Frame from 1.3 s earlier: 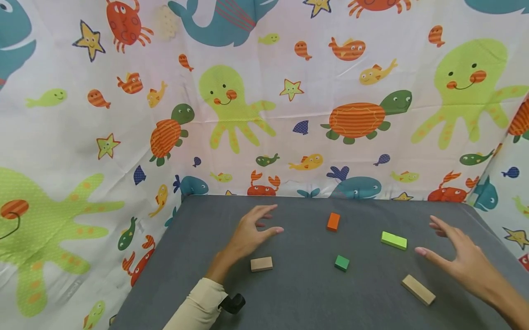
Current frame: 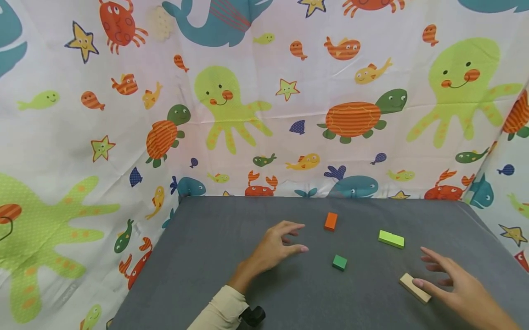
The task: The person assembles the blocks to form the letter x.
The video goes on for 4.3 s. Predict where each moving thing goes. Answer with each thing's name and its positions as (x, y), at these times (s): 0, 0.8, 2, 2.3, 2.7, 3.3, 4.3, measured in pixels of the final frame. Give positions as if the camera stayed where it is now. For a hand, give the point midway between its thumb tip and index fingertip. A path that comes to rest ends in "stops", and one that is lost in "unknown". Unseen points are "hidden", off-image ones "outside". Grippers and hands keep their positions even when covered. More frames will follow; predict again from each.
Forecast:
left hand: (307, 236) (318, 242) (341, 255) stops
right hand: (414, 261) (412, 274) (413, 287) (414, 291) (417, 293) (417, 293) (421, 297)

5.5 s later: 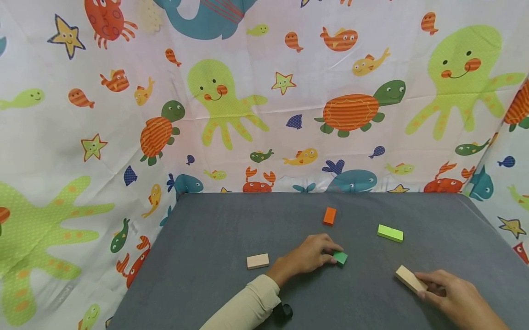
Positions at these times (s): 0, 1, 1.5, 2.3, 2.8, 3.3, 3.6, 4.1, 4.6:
small dark green block: (341, 258) (342, 260) (345, 261) (345, 261) (347, 263) (349, 264) (350, 265) stops
long plain wooden block: (411, 280) (395, 273) (389, 273) (379, 271) (374, 273) (370, 275) stops
left hand: (341, 254) (343, 257) (345, 257) (345, 258) (348, 259) (349, 261) (350, 262) stops
right hand: (417, 288) (400, 277) (394, 276) (383, 272) (378, 275) (375, 276) (375, 278) stops

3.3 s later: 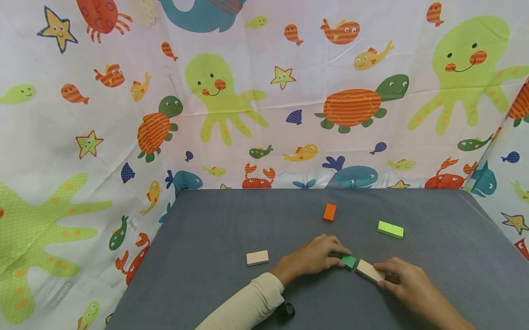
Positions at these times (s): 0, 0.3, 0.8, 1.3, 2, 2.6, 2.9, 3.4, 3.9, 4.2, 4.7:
left hand: (349, 258) (350, 259) (351, 262) (351, 262) (352, 262) (347, 257) (337, 250) (309, 245) (281, 246) (269, 249) (260, 251)
right hand: (375, 274) (375, 275) (374, 277) (373, 278) (373, 277) (371, 274) (370, 268) (369, 263) (363, 261) (360, 261) (356, 262)

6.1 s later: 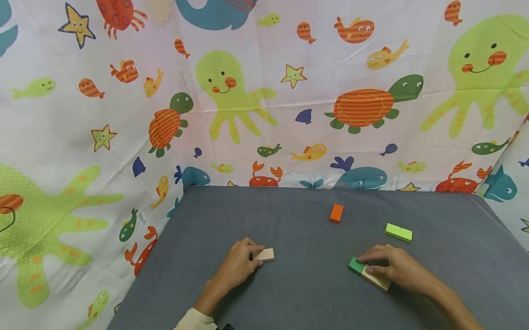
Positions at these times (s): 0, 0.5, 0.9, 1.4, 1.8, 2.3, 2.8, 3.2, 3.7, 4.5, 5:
short plain wooden block: (264, 255) (265, 255) (270, 255) (280, 257) (294, 261) (314, 268) (324, 275) (331, 278) (336, 279) (342, 280) (344, 280)
left hand: (265, 254) (268, 254) (272, 256) (283, 258) (297, 262) (317, 270) (327, 276) (334, 279) (340, 281) (344, 282) (347, 283)

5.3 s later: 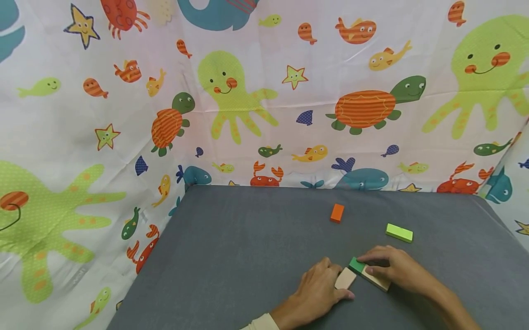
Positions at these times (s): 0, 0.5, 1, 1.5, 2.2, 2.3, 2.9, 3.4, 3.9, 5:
left hand: (350, 281) (348, 285) (348, 284) (350, 283) (352, 283) (352, 283) (354, 283) (354, 283) (352, 282) (362, 279)

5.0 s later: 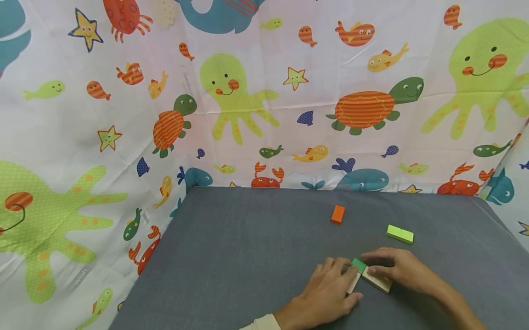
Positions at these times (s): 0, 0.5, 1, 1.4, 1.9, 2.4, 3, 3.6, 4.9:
left hand: (363, 280) (370, 286) (371, 289) stops
right hand: (363, 263) (372, 252) (383, 240) (393, 233) (398, 232) (398, 232) (399, 233) (400, 234) (394, 236)

